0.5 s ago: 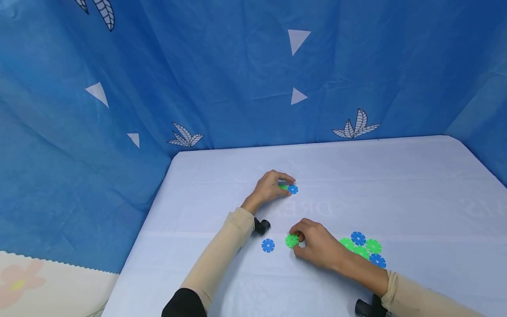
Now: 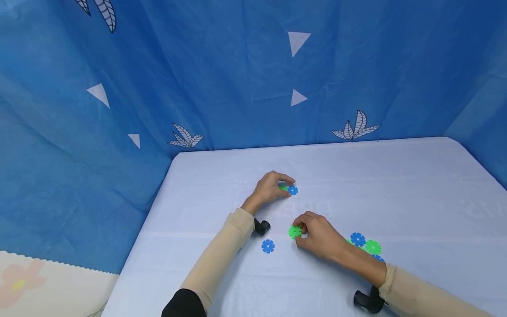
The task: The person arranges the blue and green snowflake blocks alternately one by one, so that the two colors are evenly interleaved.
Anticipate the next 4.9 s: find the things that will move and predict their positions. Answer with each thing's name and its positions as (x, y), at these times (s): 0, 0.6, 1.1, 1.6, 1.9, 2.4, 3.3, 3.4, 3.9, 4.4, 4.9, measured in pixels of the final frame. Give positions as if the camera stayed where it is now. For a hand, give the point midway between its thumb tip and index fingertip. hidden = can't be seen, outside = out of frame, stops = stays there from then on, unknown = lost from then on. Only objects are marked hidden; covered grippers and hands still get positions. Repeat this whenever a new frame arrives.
green snowflake block: (295, 232) (299, 217) (302, 205) (303, 199) (304, 194) stops
right hand: (296, 235) (300, 219) (303, 207) (304, 201) (306, 197) (305, 194) (306, 193) (307, 193) (295, 222) (266, 254) (264, 258)

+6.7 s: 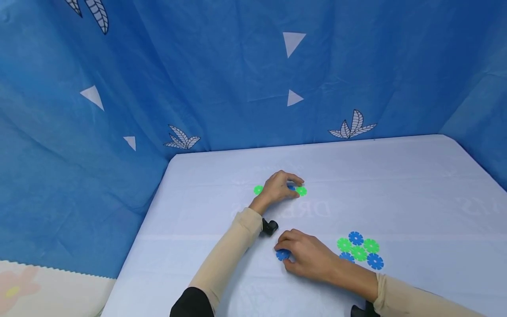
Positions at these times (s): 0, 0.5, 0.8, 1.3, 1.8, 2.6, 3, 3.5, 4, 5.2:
blue snowflake block: (283, 254) (295, 240) (298, 234) (307, 220) (314, 206) (314, 196) (314, 193) stops
right hand: (280, 259) (292, 245) (296, 238) (304, 223) (312, 207) (313, 197) (314, 195) (315, 193) (315, 193) (333, 218)

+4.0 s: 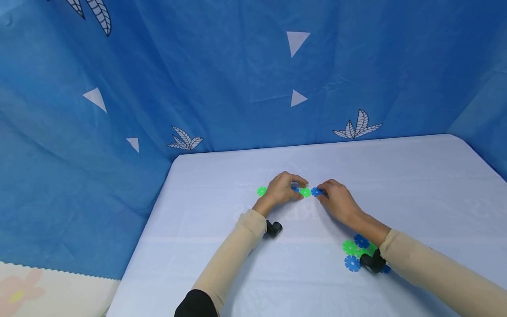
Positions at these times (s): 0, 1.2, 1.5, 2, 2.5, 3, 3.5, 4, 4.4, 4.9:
green snowflake block: (350, 247) (350, 247) (350, 247) (350, 247) (350, 247) (351, 248) (353, 248) (348, 242) (344, 235) (340, 227)
left hand: (307, 192) (308, 192) (313, 190) (319, 191) stops
right hand: (319, 194) (338, 221) (345, 233) (349, 252) (349, 253) (350, 253) (351, 253) (346, 247) (343, 238) (338, 229)

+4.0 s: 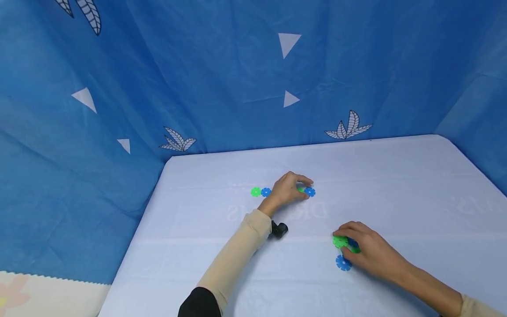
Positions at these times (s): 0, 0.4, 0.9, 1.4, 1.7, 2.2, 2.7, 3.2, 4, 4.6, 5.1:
green snowflake block: (341, 241) (337, 234) (333, 227) (330, 211) (328, 206) (325, 199) (323, 195) stops
right hand: (339, 245) (335, 237) (331, 229) (329, 213) (326, 207) (324, 201) (322, 196) (321, 194) (322, 193) (323, 194) (326, 225)

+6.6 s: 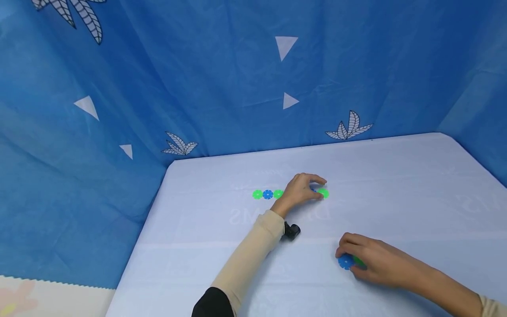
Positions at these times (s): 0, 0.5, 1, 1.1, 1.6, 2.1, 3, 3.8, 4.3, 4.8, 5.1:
blue snowflake block: (346, 261) (346, 263) (346, 266) (346, 266) (343, 260) (341, 246) (338, 222) (338, 200) (336, 195) stops
right hand: (346, 267) (346, 269) (346, 271) (346, 271) (342, 265) (339, 251) (336, 225) (337, 202) (336, 196) stops

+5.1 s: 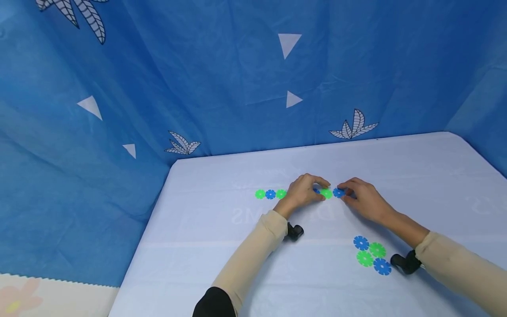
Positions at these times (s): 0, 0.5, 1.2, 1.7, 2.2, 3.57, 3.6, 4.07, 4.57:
left hand: (329, 193) (329, 193) (329, 193) (329, 193) (331, 193) (342, 194) stops
right hand: (342, 194) (341, 194) (348, 202) (367, 234) (378, 253) (381, 258) (381, 258) (380, 256) (377, 247)

